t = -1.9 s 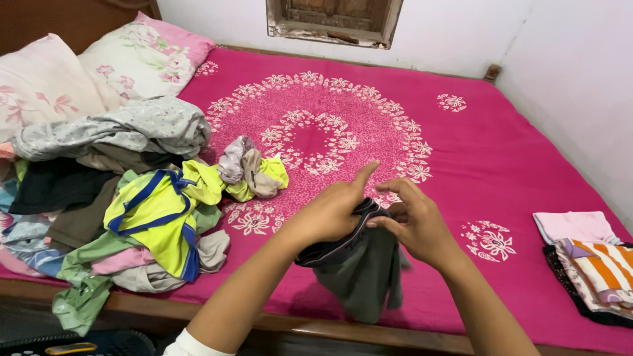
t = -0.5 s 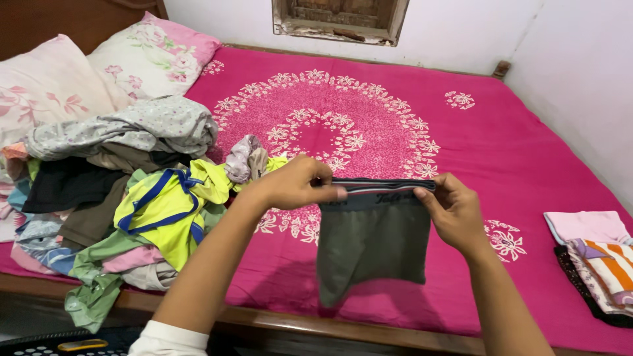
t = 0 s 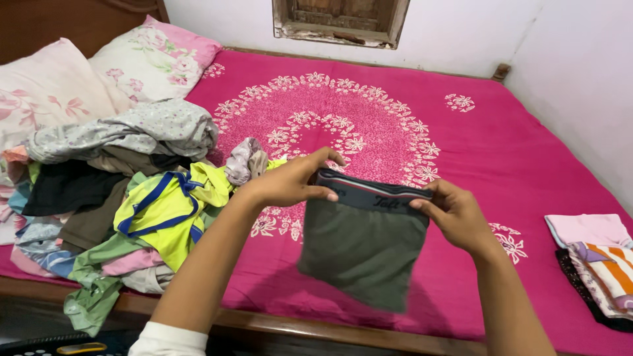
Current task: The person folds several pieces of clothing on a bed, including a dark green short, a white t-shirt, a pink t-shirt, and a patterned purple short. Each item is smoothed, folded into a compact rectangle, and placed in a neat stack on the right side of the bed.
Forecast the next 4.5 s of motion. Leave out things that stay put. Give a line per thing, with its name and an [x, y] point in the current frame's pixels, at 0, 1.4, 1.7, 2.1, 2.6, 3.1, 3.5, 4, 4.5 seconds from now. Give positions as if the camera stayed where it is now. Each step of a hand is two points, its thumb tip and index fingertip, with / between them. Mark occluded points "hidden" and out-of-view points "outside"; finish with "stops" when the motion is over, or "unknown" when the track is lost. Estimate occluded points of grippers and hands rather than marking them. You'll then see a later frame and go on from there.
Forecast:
dark green boxer shorts: [364, 239] [358, 256] [356, 258] [355, 260] [357, 261] [355, 261] [359, 247] [359, 251] [361, 259]
left hand: [333, 196]/[338, 166] [349, 265]/[346, 256] [387, 267]/[382, 242] [383, 254]/[371, 233] [364, 242]/[355, 221] [333, 225]/[329, 210] [359, 261]/[359, 238] [313, 280]/[338, 263] [321, 285]/[336, 280]
right hand: [415, 204]/[418, 203] [400, 256]/[399, 256] [391, 234]/[400, 246] [396, 229]/[401, 244] [396, 230]/[404, 228] [381, 230]/[392, 218] [357, 257]/[362, 237] [401, 291]/[386, 267] [403, 293]/[390, 281]

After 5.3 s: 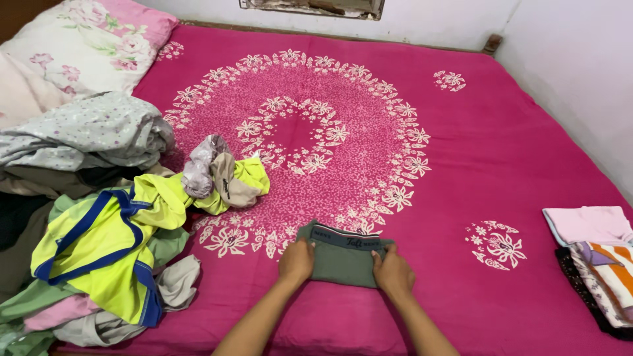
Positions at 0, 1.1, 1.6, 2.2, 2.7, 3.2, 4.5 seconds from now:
dark green boxer shorts: [345, 257] [348, 264] [357, 258] [452, 269] [559, 278] [557, 274] hidden
left hand: [312, 243]/[304, 248] [323, 253]/[321, 230] [319, 253]/[297, 242] [403, 255]/[403, 242] [511, 267]/[495, 245] [453, 273]/[448, 259] [183, 289]/[182, 284]
right hand: [374, 252]/[389, 248] [376, 255]/[385, 235] [371, 253]/[386, 250] [474, 278]/[474, 267] [581, 309]/[603, 304] [534, 287]/[595, 304] [315, 283]/[323, 268]

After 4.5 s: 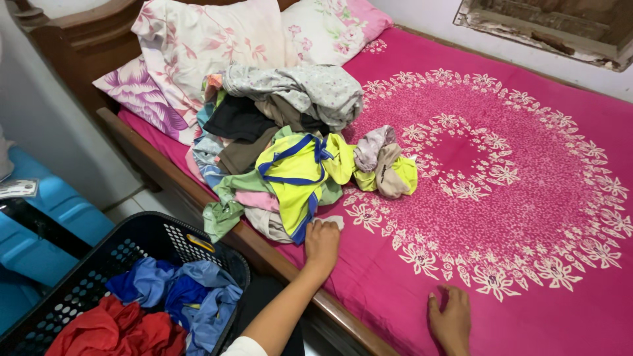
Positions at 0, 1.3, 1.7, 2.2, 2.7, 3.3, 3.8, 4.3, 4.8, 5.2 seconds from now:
light grey briefs: [331, 222] [441, 239] [459, 246] [424, 303] [422, 311] [485, 326] [496, 296] [452, 292] [500, 327] [474, 310]
left hand: [332, 231]/[333, 227] [452, 185]/[465, 188] [408, 190]/[419, 188] [423, 301]/[424, 289] [483, 301]/[487, 299] [418, 282]/[407, 291] [438, 273]/[446, 222] [389, 224]/[415, 221] [420, 271]/[432, 285] [428, 278]/[421, 275]
right hand: [432, 295]/[444, 288] [448, 273]/[479, 254] [538, 307]/[550, 303] [463, 347]/[471, 343] [477, 316]/[506, 299] [608, 330]/[579, 305] outside/[614, 340] [461, 319]/[491, 301] [625, 299]/[621, 292] [540, 306]/[526, 299]

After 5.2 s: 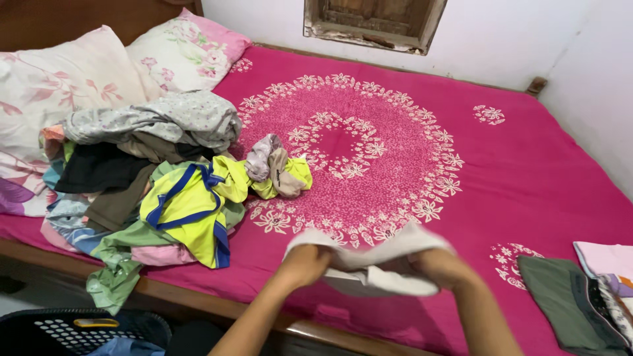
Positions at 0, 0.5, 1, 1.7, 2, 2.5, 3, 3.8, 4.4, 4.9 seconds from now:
light grey briefs: [371, 263] [349, 260] [376, 253] [376, 258] [393, 232] [366, 222] [388, 236] [384, 199] [377, 249] [373, 251]
left hand: [328, 252]/[325, 252] [331, 212]/[328, 203] [392, 235]/[393, 229] [385, 245]/[372, 215] [337, 246]/[322, 234] [292, 180]/[288, 169] [288, 189]/[293, 184] [310, 213]/[314, 210] [311, 276]/[312, 275] [344, 271]/[337, 265]
right hand: [408, 238]/[401, 237] [386, 283]/[384, 263] [404, 223]/[394, 199] [423, 201]/[413, 191] [499, 181]/[502, 179] [487, 199]/[480, 197] [525, 226]/[513, 220] [471, 246]/[467, 243] [434, 311]/[436, 303] [425, 277]/[425, 273]

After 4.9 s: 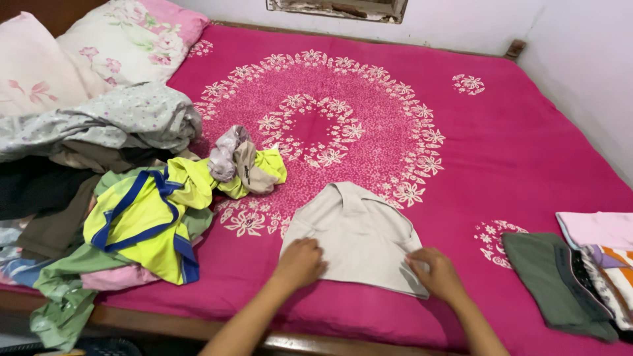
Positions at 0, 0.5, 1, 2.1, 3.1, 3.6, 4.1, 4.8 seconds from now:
light grey briefs: [354, 240] [352, 237] [346, 235] [358, 234] [358, 234] [358, 230] [354, 233] [335, 225]
left hand: [325, 265]/[317, 260] [376, 229]/[361, 202] [377, 226]/[366, 201] [381, 227]/[382, 213] [307, 213]/[297, 208] [316, 209]/[305, 195] [432, 241]/[419, 231] [342, 219]/[346, 209]
right hand: [409, 262]/[409, 257] [374, 199]/[373, 204] [383, 179]/[382, 181] [412, 219]/[411, 223] [336, 237]/[343, 216] [331, 242]/[336, 219] [421, 274]/[439, 271] [345, 265]/[341, 256]

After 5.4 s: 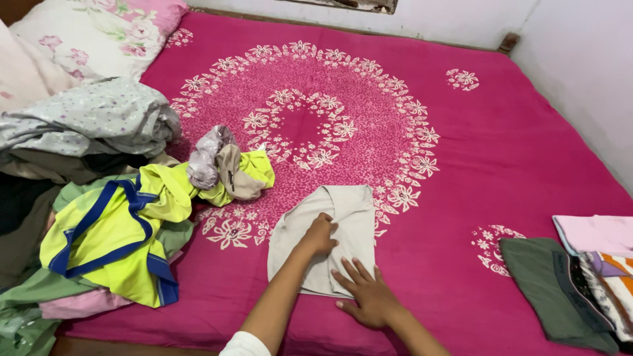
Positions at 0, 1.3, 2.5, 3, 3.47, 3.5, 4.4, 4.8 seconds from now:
light grey briefs: [326, 240] [347, 241] [350, 238] stops
left hand: [337, 244]/[337, 228] [362, 208]/[356, 208] [370, 259]/[367, 239] [365, 263]/[369, 248] [334, 192]/[331, 181] [337, 192]/[332, 179] [370, 181]/[371, 170] [352, 233]/[351, 213]
right hand: [337, 306]/[333, 271] [355, 277]/[353, 262] [366, 225]/[372, 228] [375, 227]/[377, 219] [328, 257]/[331, 228] [325, 260]/[328, 229] [331, 265]/[330, 237] [351, 244]/[360, 217]

